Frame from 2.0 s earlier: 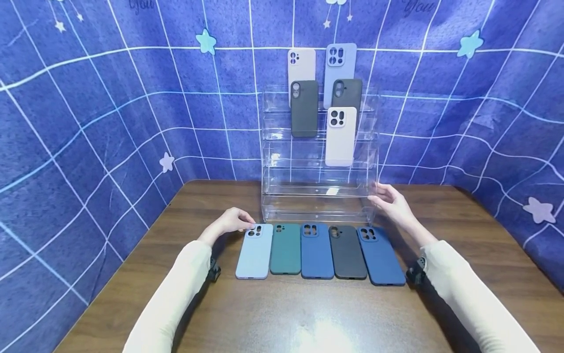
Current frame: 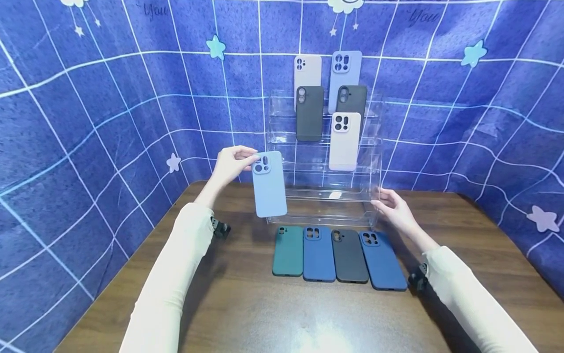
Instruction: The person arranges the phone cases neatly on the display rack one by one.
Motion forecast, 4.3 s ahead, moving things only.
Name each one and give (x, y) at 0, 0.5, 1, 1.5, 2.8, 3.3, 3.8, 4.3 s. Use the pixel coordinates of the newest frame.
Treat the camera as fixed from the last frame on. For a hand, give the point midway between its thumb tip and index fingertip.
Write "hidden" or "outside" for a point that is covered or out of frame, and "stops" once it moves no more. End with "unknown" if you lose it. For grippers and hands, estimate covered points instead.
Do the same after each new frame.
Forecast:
light blue phone case: (270, 184) (277, 162) (288, 139) (297, 132) (304, 141) stops
left hand: (252, 154) (258, 131) (269, 109) (278, 107) (284, 128) (277, 150) (274, 182) (276, 212)

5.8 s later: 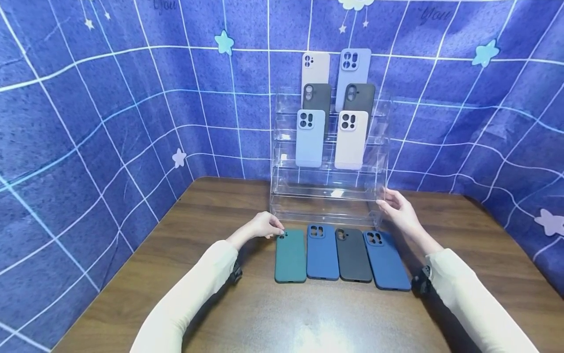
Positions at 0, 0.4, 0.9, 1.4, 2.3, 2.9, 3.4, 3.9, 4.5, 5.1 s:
green phone case: (291, 256) (291, 258) (290, 252) (293, 245) (299, 204) (313, 174) (329, 164) (340, 162) (348, 170) (348, 171)
left hand: (277, 232) (275, 235) (276, 228) (284, 215) (288, 174) (300, 145) (314, 137) (327, 136) (336, 146) (326, 155)

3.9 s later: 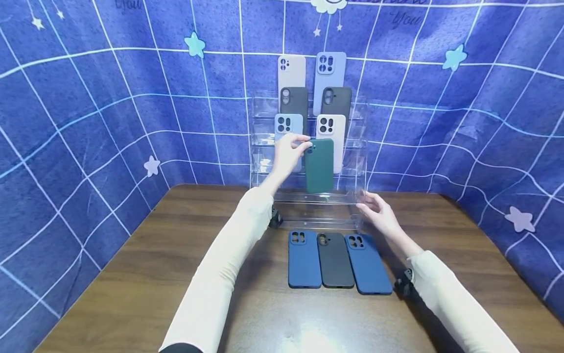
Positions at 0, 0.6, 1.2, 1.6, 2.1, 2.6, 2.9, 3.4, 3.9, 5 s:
green phone case: (319, 166) (328, 174) stops
dark blue phone case: (304, 258) (304, 258) (304, 258) (304, 258) (304, 258) (304, 258) (304, 258) (304, 259) (296, 267) (298, 267)
left hand: (305, 140) (315, 150) (305, 159) (297, 170) (292, 192) (292, 212) (291, 225) (289, 232) (283, 233) (275, 241)

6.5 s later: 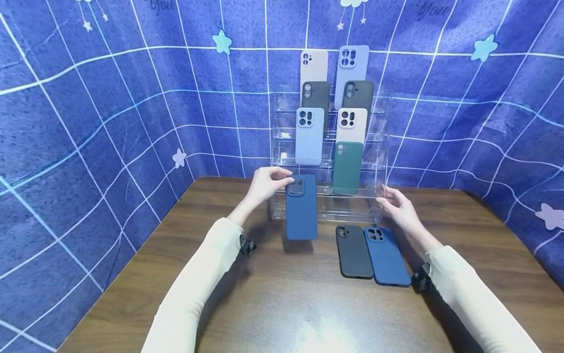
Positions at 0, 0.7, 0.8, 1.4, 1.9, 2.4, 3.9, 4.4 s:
dark blue phone case: (301, 208) (301, 170) (301, 166) (302, 165) (302, 156) (308, 166) stops
left hand: (286, 177) (286, 140) (286, 136) (286, 137) (286, 129) (295, 138) (318, 201) (329, 213)

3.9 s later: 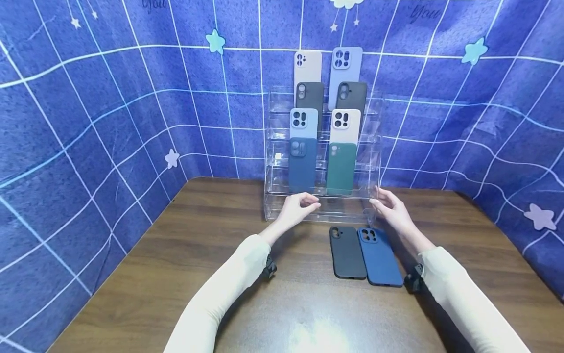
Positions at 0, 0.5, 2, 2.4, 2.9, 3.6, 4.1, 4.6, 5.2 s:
dark blue phone case: (381, 257) (381, 257) (380, 257) (380, 259) (383, 258) (375, 226) (342, 190) (310, 183) (300, 193)
left hand: (312, 202) (323, 214) (261, 185) (262, 190) stops
right hand: (368, 194) (368, 194) (374, 238) (374, 242) (381, 229) (383, 198) (356, 167) (319, 162) (311, 169)

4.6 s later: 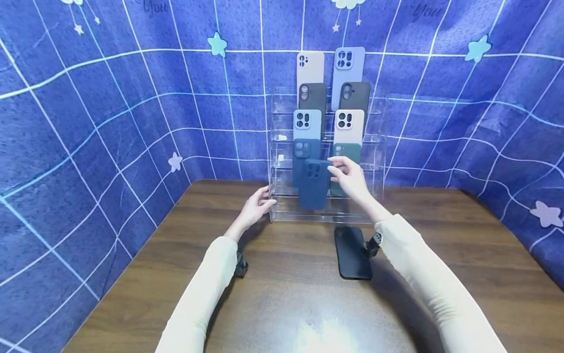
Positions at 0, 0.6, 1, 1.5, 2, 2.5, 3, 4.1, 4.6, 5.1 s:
dark blue phone case: (315, 184) (305, 194) stops
black phone case: (352, 253) (352, 253) (352, 253) (352, 253) (352, 253) (352, 253) (352, 257) (356, 259) (357, 233) (356, 192)
right hand: (323, 163) (315, 169) (323, 178) (334, 194) (343, 215) (346, 228) (348, 231) (353, 237) (360, 206) (366, 169)

